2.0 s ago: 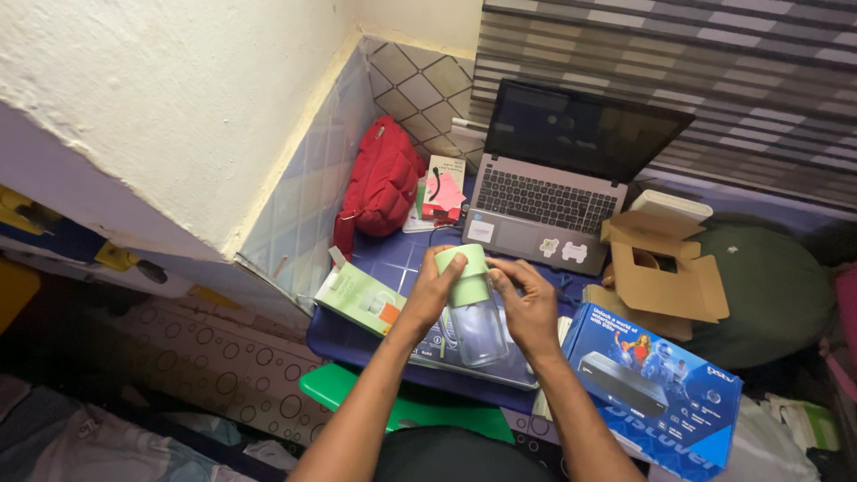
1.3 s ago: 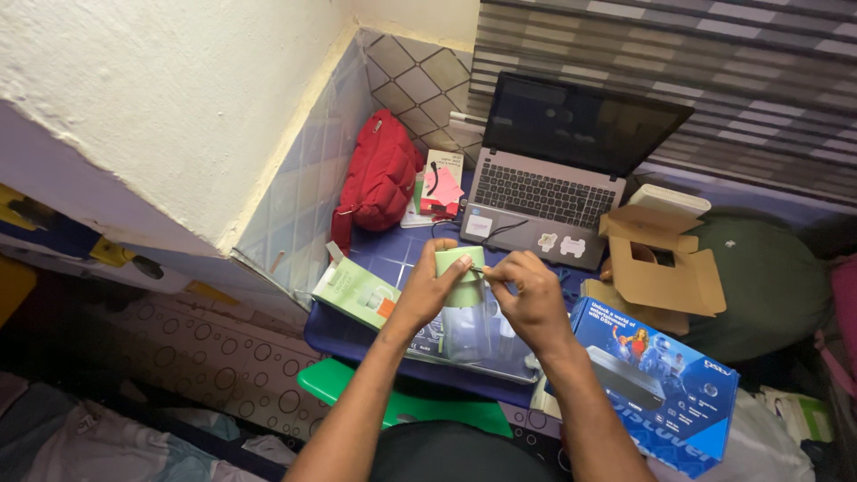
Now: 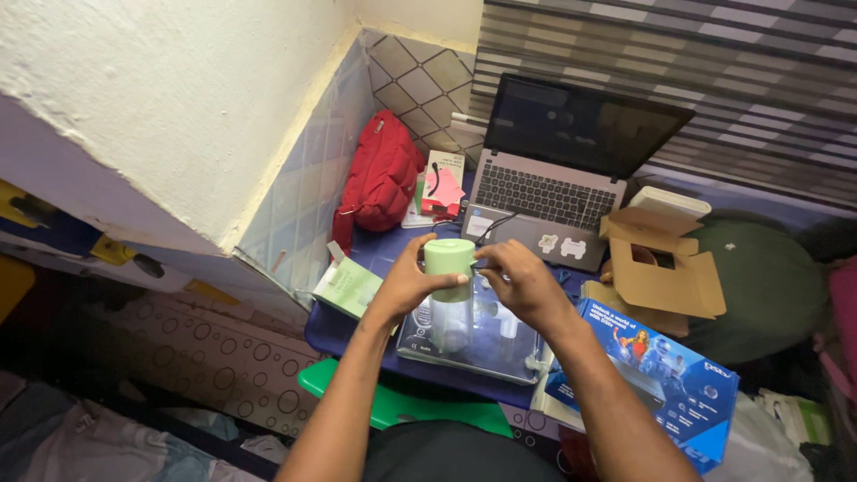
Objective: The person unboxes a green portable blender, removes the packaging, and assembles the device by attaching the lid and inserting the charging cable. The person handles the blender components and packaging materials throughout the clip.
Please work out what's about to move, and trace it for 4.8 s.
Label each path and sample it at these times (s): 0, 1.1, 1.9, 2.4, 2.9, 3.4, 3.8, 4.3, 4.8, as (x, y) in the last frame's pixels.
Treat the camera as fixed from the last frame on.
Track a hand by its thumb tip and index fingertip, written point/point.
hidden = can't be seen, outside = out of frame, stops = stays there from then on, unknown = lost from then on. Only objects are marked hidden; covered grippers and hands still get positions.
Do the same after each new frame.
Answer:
green portable blender with clear jar: (450, 291) (497, 271) (447, 272) (453, 279) (459, 285) (445, 279) (440, 278) (445, 282) (450, 279)
black charging cable: (493, 226) hidden (515, 248) (518, 248) (535, 264) (526, 260) stops
left hand: (463, 279)/(436, 239) (503, 291)/(496, 242) (423, 265)/(450, 238) (427, 268)/(466, 242) (437, 272)/(468, 244) (422, 265)/(459, 237) (418, 264)/(457, 236) (421, 264)/(459, 238) (424, 263)/(468, 235)
right hand: (482, 276)/(478, 259) (550, 262)/(502, 247) (467, 284)/(471, 260) (474, 269)/(479, 248) (500, 245)/(494, 232) (480, 243)/(481, 229) (474, 239)/(474, 230) (476, 242)/(475, 230) (482, 239)/(482, 228)

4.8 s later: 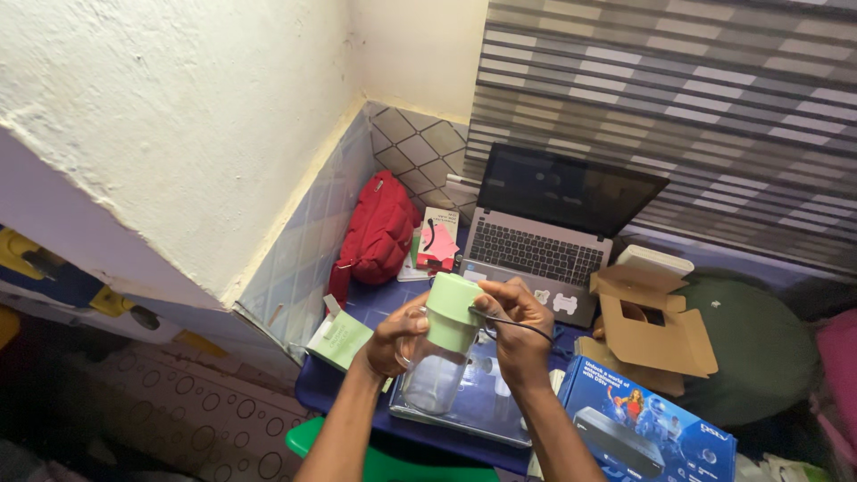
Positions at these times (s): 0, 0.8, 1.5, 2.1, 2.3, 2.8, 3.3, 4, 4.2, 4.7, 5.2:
right hand: (477, 298)/(477, 287) (481, 299)/(481, 286) (477, 295)/(476, 283) (497, 284)/(478, 284) (488, 288)/(479, 279) stops

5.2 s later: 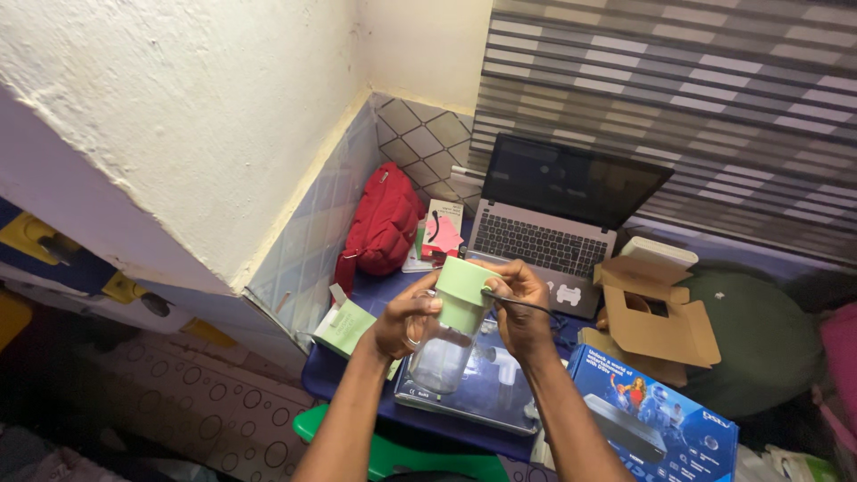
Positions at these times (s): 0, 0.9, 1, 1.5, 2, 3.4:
green portable blender with clear jar: (453, 323) (452, 323) (453, 323) (485, 337) (473, 333) (471, 334)
black charging cable: (530, 304) (530, 298) (531, 297) (540, 294) (524, 271) (523, 269)
left hand: (433, 302)/(468, 273) (435, 300)/(469, 274) (435, 300)/(469, 274) (460, 335)/(474, 291) (460, 276)/(471, 285) (463, 280)/(467, 282)
right hand: (493, 283)/(491, 275) (492, 279)/(491, 273) (492, 278)/(490, 273) (499, 270)/(480, 271) (476, 264)/(465, 267) (481, 294)/(474, 281)

